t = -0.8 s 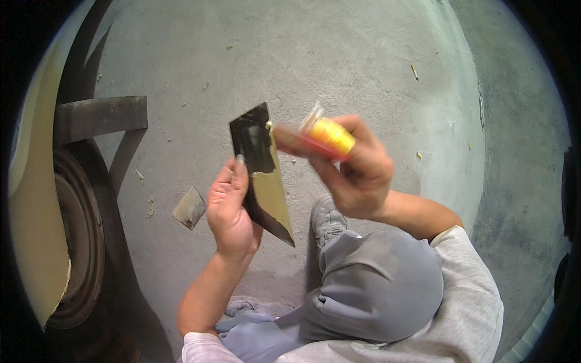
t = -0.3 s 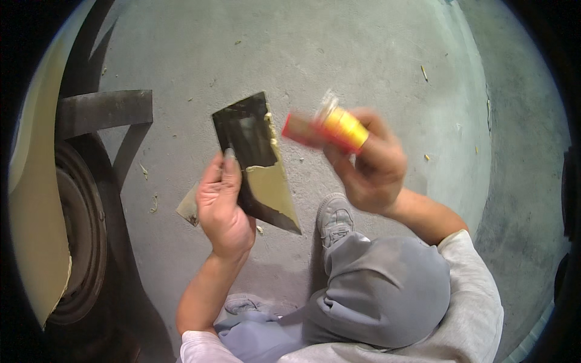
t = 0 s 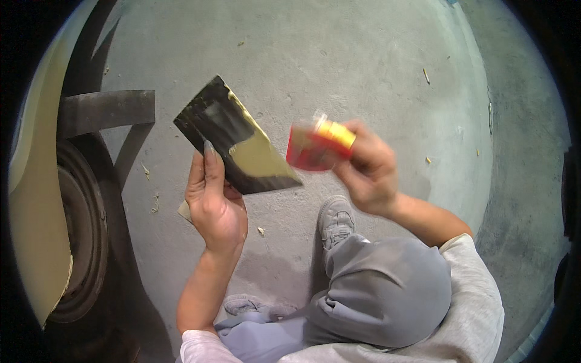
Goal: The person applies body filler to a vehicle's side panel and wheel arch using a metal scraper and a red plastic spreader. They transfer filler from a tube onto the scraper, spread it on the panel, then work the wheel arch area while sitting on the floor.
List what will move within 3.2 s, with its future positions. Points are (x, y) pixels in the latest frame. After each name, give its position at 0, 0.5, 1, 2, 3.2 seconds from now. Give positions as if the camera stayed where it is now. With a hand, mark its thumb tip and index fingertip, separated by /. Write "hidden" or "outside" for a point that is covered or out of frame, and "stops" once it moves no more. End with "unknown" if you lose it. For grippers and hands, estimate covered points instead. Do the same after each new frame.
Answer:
metal scraper with filler: (233, 141) (229, 134) (225, 128) (241, 124) (232, 198)
red plastic spreader: (313, 151) (315, 163) (305, 181) (332, 149) (289, 149)
small yellow tube: (334, 132) (331, 144) (315, 159) (354, 128) hidden
left hand: (213, 157)/(224, 139) (211, 153)/(217, 134) (211, 152)/(214, 127) (229, 142)/(237, 125) (209, 197)/(218, 184)
right hand: (325, 162)/(319, 146) (325, 173)/(317, 157) (320, 180)/(312, 168) (339, 162)/(332, 152) (305, 142)/(289, 129)

